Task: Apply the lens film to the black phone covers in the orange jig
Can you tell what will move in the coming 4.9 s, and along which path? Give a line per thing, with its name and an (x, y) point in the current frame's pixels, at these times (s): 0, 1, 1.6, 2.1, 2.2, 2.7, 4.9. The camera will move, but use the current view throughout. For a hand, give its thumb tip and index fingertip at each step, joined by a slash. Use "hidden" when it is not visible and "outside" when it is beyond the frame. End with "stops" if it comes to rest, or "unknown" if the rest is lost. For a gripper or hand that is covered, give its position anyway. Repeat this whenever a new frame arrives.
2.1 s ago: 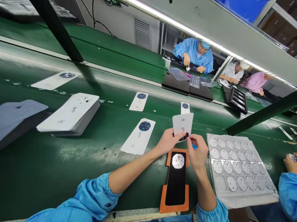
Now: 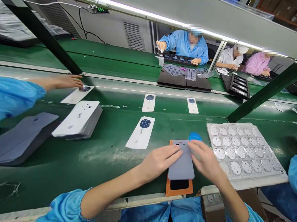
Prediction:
white phone back cover: (181, 160) (178, 164) (178, 167) (204, 149) (207, 149) (210, 141) (199, 104)
round silver lens disc: hidden hidden hidden (190, 148) (193, 146) (197, 141) hidden
left hand: (171, 158)/(182, 151) (173, 174)/(177, 155) (173, 176)/(177, 159) (184, 148)/(182, 150) (187, 147)/(185, 150) (191, 142)/(189, 143) (181, 124)/(181, 128)
right hand: (195, 151)/(189, 144) (191, 168)/(181, 154) (191, 174)/(181, 157) (205, 151)/(203, 145) (203, 149)/(203, 143) (200, 142)/(202, 137) unknown

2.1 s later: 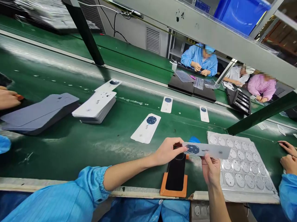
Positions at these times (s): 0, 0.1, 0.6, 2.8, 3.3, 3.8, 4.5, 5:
white phone back cover: (206, 150) (209, 151) (214, 144) (206, 111) stops
white phone back cover: (204, 114) (204, 114) (204, 114) hidden hidden hidden (150, 128) (140, 128)
white phone back cover: (167, 105) (167, 105) (167, 105) (167, 105) (167, 105) (167, 105) (184, 109) (188, 111)
round silver lens disc: (192, 149) (195, 148) (200, 144) hidden hidden hidden hidden hidden
left hand: (187, 148)/(185, 150) (190, 147)/(188, 150) (195, 143)/(193, 144) (186, 127)/(184, 131) (186, 126)/(184, 131) (186, 126)/(186, 126) (142, 123)/(144, 117) (157, 125)/(162, 120)
right hand: (205, 155)/(204, 150) (204, 153)/(204, 148) (202, 145)/(204, 142) unknown

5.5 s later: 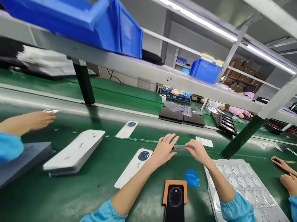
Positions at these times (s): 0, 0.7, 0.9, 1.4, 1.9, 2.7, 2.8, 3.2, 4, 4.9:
white phone back cover: (180, 147) (172, 142) (165, 140) (163, 137) (168, 141) (185, 157) (184, 157) (191, 163) (192, 163) (168, 154)
round silver lens disc: (211, 168) (212, 167) (213, 167) (178, 196) stops
left hand: (176, 151)/(179, 143) (178, 151)/(175, 145) (173, 148)/(170, 142) (169, 140)/(169, 139) (176, 148)/(175, 149) (184, 161)/(187, 158) (184, 161)/(188, 158) (188, 170)/(192, 159) (189, 171)/(193, 158) (167, 158)/(171, 157)
right hand: (187, 147)/(186, 147) (212, 169)/(214, 165) (213, 168)/(212, 165) (177, 193)/(185, 194) (182, 175)/(187, 179) (189, 161)/(187, 162) (190, 161)/(187, 162) (191, 161)/(189, 161) (193, 161)/(189, 160) (201, 180)/(203, 184)

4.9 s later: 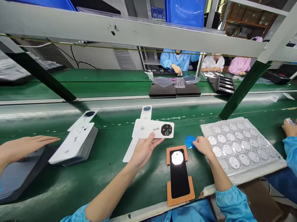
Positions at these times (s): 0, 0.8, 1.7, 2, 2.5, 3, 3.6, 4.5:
white phone back cover: (153, 129) (175, 166) (174, 165) (174, 165) (174, 164) (174, 166) (189, 149) (189, 109)
left hand: (154, 132)/(160, 130) (168, 167)/(176, 162) (171, 176)/(175, 162) (171, 174)/(175, 162) (171, 177)/(174, 165) (170, 174)/(174, 155) (187, 152)/(189, 153) (135, 114)/(138, 116)
right hand: (198, 142)/(199, 145) (187, 162)/(180, 159) (189, 170)/(178, 158) (189, 169)/(178, 158) (190, 174)/(180, 161) (192, 170)/(182, 163) (204, 148)/(198, 135) (167, 116)/(173, 114)

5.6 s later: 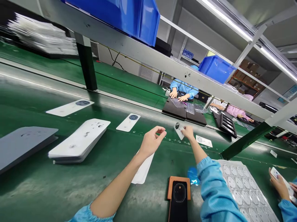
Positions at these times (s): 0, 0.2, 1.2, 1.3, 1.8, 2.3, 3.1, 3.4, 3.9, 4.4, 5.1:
white phone back cover: (180, 130) (180, 145) (184, 139) (182, 140) (180, 143) (193, 152) (207, 163) (209, 164) (210, 166) (183, 157) (197, 208)
round silver lens disc: hidden hidden (218, 178) (209, 179) (181, 192) (181, 194) (181, 194) (181, 194) (181, 194) (181, 194) hidden
left hand: (166, 133)/(165, 131) (175, 147)/(177, 140) (180, 141)/(176, 138) (180, 141)/(176, 138) (182, 147)/(179, 143) (190, 157)/(188, 159) (194, 172)/(198, 162) (195, 175)/(198, 163) (195, 176)/(198, 164) (174, 158)/(174, 154) (174, 205)/(183, 199)
right hand: (181, 131)/(183, 131) (185, 142)/(184, 142) (218, 180)/(220, 174) (212, 184)/(214, 179) (184, 200)/(177, 196) (195, 167)/(192, 166) (197, 165)/(194, 164) (198, 165)/(195, 164) (198, 165)/(195, 165) (205, 177)/(207, 182) (195, 206)/(187, 198)

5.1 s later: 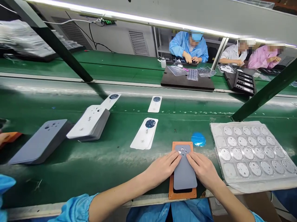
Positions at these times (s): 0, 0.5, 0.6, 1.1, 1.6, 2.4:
white phone back cover: (184, 167) (183, 169) (183, 168) (183, 169) (211, 179) (208, 112)
left hand: (173, 162)/(182, 157) (173, 168)/(181, 158) (173, 169)/(180, 159) (174, 172)/(182, 159) (184, 160)/(188, 161) (187, 129)/(185, 121)
right hand: (193, 162)/(186, 157) (193, 166)/(185, 155) (194, 168)/(185, 157) (194, 167)/(184, 159) (209, 175)/(200, 167) (200, 120)/(201, 117)

